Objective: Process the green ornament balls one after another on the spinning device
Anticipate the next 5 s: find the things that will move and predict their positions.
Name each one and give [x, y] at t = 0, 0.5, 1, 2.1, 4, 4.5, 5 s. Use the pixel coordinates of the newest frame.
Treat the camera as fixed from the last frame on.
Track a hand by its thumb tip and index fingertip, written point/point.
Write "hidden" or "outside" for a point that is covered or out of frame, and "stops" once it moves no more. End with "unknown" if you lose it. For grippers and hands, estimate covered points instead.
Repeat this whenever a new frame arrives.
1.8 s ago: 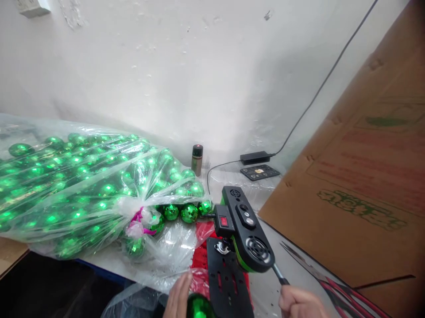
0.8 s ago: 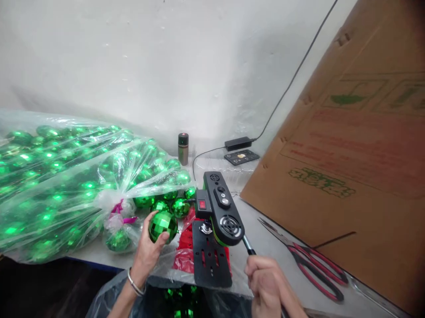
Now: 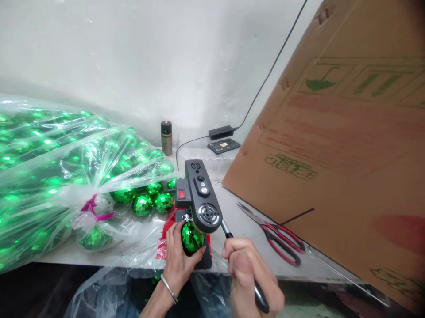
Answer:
green faceted ornament ball: [193, 237] [191, 237] [194, 239] [196, 242] [200, 241] [174, 271] hidden
left hand: [196, 244]/[184, 222] [197, 247]/[183, 222] [198, 250]/[187, 224] [201, 253]/[191, 226] [205, 256]/[196, 223] [168, 247]/[165, 228] [173, 201]/[166, 195]
right hand: [236, 251]/[221, 271] [241, 239]/[227, 267] [240, 242]/[224, 267] [240, 259]/[222, 279] unknown

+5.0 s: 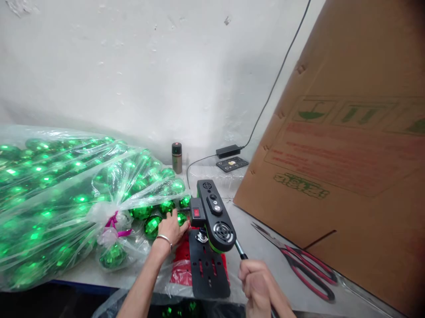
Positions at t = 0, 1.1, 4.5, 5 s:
green faceted ornament ball: [179, 221] [209, 262] hidden hidden
green faceted ornament ball: [153, 227] [153, 227] [147, 240] [164, 240]
left hand: [185, 220]/[177, 214] [210, 274]/[198, 248] [149, 236]/[147, 230] [166, 240]/[157, 225]
right hand: [251, 270]/[238, 293] [258, 262]/[247, 292] unknown

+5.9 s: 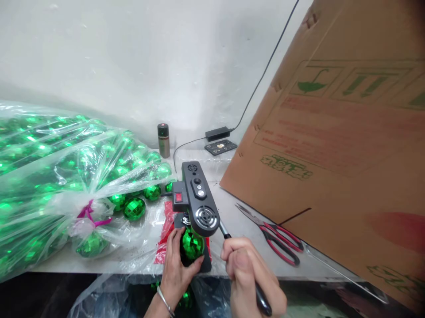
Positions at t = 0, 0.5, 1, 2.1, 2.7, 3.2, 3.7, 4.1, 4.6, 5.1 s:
green faceted ornament ball: [135, 208] [135, 208] [135, 208] [135, 208] [135, 208] [135, 208] [135, 208] [137, 207] [174, 234] [192, 244]
right hand: [234, 247]/[221, 273] [237, 246]/[223, 275] [235, 257]/[221, 283] [234, 259]/[220, 280] [236, 264]/[220, 281] [239, 251]/[224, 280] [233, 252]/[225, 282] [233, 254]/[224, 281] [237, 239]/[226, 273] [238, 247]/[226, 277]

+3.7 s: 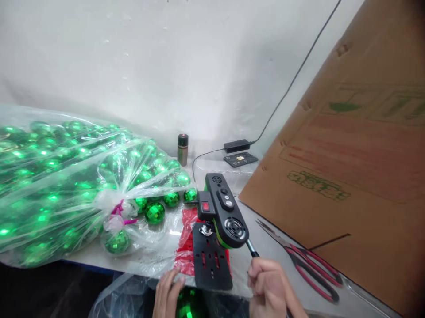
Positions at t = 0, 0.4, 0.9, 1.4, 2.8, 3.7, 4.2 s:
green faceted ornament ball: [155, 213] [156, 211] [193, 242] [210, 257] stops
right hand: [263, 268]/[254, 300] [262, 270]/[252, 299] [271, 254]/[259, 288] [271, 262]/[258, 293] [265, 272]/[251, 298] [259, 277]/[245, 296] [265, 280]/[247, 295]

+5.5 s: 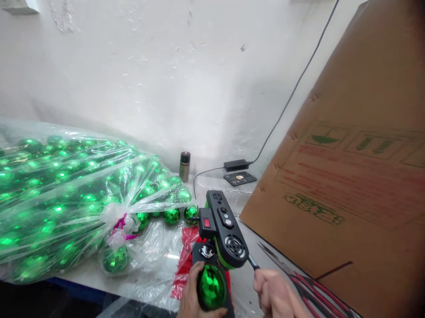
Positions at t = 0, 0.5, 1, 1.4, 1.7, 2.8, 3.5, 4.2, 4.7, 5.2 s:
green faceted ornament ball: [172, 215] [172, 215] [170, 242] [201, 276] [209, 282] [206, 277] [210, 278] [212, 282] stops
left hand: [216, 311]/[206, 270] [176, 219]/[167, 213] [170, 236]/[164, 228] [203, 285]/[193, 255] [209, 295]/[204, 260] [206, 285]/[199, 258] [217, 294]/[199, 257] [217, 295]/[203, 260] [220, 305]/[206, 262] [219, 302]/[205, 263]

